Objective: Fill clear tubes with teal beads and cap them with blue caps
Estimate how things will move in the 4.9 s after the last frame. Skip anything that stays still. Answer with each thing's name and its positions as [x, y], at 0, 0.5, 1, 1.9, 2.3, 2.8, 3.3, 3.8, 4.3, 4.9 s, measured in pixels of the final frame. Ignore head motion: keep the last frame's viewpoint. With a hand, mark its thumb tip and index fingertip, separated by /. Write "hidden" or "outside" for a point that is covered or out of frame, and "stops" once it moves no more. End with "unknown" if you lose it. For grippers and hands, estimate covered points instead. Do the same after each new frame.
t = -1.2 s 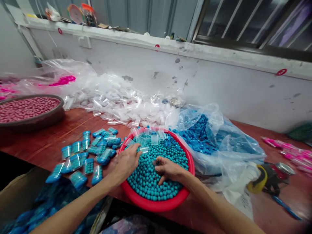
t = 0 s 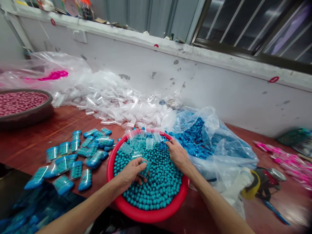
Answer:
clear plastic tube: [143, 169] [143, 167] [145, 167] [144, 169] [146, 169] [143, 169] [143, 171] [143, 172] [143, 168] [145, 176]
blue tube cap: [164, 144] [162, 145] [152, 160] [154, 160] [151, 161] [145, 161] [147, 164] [147, 165] [145, 161] [145, 167]
left hand: [149, 163]/[148, 164] [149, 162]/[148, 163] [150, 164]/[149, 163] [148, 165]/[148, 164] [150, 168]/[151, 161] [148, 164]/[148, 155] [148, 167]/[150, 157] [147, 166]/[148, 160] [147, 166]/[148, 154] [149, 171]/[151, 167]
right hand: [169, 148]/[164, 144] [160, 154]/[158, 156] [154, 158]/[151, 156] [156, 163]/[153, 160] [154, 158]/[150, 156] [152, 160]/[146, 158] [152, 167]/[145, 163] [154, 172]/[148, 164] [140, 185]/[145, 154] [138, 187]/[143, 162]

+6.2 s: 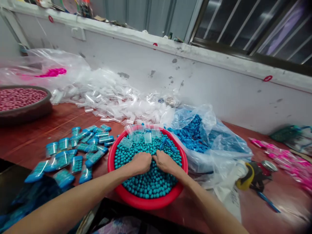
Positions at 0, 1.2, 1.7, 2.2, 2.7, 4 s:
clear plastic tube: [150, 163] [145, 161] [144, 160] [145, 163] stops
left hand: [149, 165]/[149, 164] [148, 158]/[148, 158] [149, 156]/[149, 157] [150, 157]/[150, 149] [151, 159]/[151, 154] [150, 157]/[152, 150]
right hand: [154, 156]/[155, 158] [155, 159]/[148, 151] [152, 154]/[148, 153] [155, 155]/[148, 158] [155, 161]/[152, 161] [139, 173]/[150, 147]

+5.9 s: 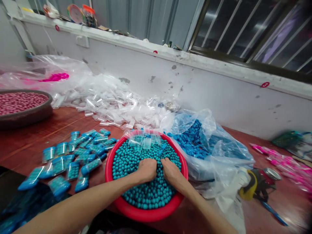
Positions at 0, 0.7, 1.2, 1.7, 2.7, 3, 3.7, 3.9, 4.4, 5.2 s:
blue tube cap: [163, 147] [160, 151] [153, 163] [151, 162] [148, 159] [150, 162] [147, 162] [147, 160] [145, 160] [143, 159]
right hand: [166, 167]/[161, 166] [160, 155]/[159, 148] [158, 166]/[151, 160] [154, 163]/[149, 159] [153, 162]/[149, 163] [154, 166]/[151, 168] [155, 162]/[154, 151] [143, 176]/[146, 152] [140, 179]/[147, 150] [136, 181]/[143, 151]

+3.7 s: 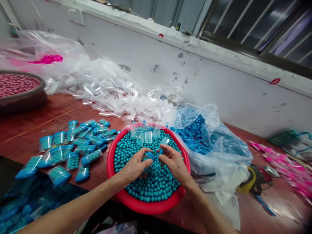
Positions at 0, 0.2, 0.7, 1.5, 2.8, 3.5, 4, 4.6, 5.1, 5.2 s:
clear plastic tube: [147, 162] [148, 161] [149, 161] [148, 162] [147, 165] [116, 162] [90, 161] stops
blue tube cap: [151, 156] [151, 154] [149, 154] [147, 153] [148, 154] [113, 156] [83, 157] stops
clear plastic tube: [165, 141] [165, 141] [165, 141] [165, 141] [165, 141] [166, 141] [169, 141] [154, 163] [151, 162] [150, 162]
left hand: [154, 160]/[154, 153] [153, 158]/[154, 148] [154, 158]/[155, 150] [151, 157]/[153, 154] [150, 156]/[151, 151] [109, 138]/[107, 127] [150, 156]/[152, 151] [152, 164]/[150, 164] [156, 166]/[156, 164] [155, 165]/[156, 163]
right hand: [159, 156]/[158, 145] [147, 170]/[150, 146] [143, 172]/[151, 143] [139, 174]/[147, 144] [139, 171]/[146, 151] [168, 151]/[163, 142] [167, 145]/[164, 143] [165, 153]/[164, 151] [163, 159]/[159, 154] [169, 146]/[165, 143]

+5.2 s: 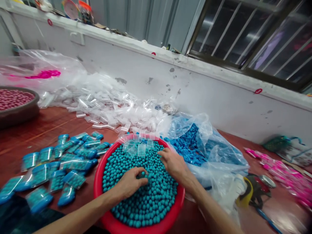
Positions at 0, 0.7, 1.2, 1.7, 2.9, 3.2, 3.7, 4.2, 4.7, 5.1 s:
clear plastic tube: [142, 177] [143, 170] [145, 169] [145, 171] [146, 170] [146, 172] [145, 173] [146, 174] [145, 173] [143, 174]
handful of blue caps: hidden hidden hidden hidden hidden [185, 146] [177, 144] [171, 155] [160, 153] [160, 153]
left hand: [146, 181]/[148, 178] [147, 174]/[147, 173] [149, 176]/[149, 177] [150, 170]/[147, 173] stops
right hand: [161, 159]/[157, 156] [167, 146]/[165, 146] [163, 138]/[161, 139] [168, 141]/[169, 138] unknown

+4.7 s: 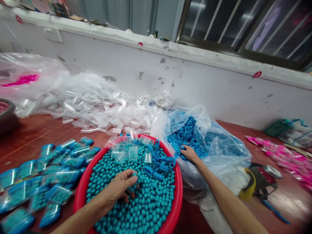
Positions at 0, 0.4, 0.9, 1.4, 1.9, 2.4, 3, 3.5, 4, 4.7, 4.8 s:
clear plastic tube: [133, 183] [132, 182] [127, 184] [128, 184] [127, 184] [126, 185] [130, 183] [131, 181] [132, 181] [130, 188] [131, 188]
blue tube cap: hidden hidden [145, 175] [145, 169] [143, 176] [137, 175] [131, 177] [130, 174] [132, 175] [129, 180] [128, 181]
left hand: [141, 175]/[138, 178] [140, 175]/[138, 178] [135, 174]/[134, 178] [134, 177]/[134, 179] [132, 179]/[133, 178] [134, 178]/[135, 178] [135, 179]/[138, 172] [135, 177]/[138, 164] [138, 178]/[139, 168] [136, 185]/[138, 169] [136, 186]/[139, 171]
right hand: [179, 149]/[179, 150] [183, 138]/[183, 140] [154, 171]/[152, 156] [145, 171]/[146, 167] [147, 175]/[141, 172] [145, 174]/[140, 170] [139, 173]/[136, 174] [139, 173]/[135, 172] [140, 179]/[134, 178] [126, 206]/[134, 167] [124, 213]/[134, 167]

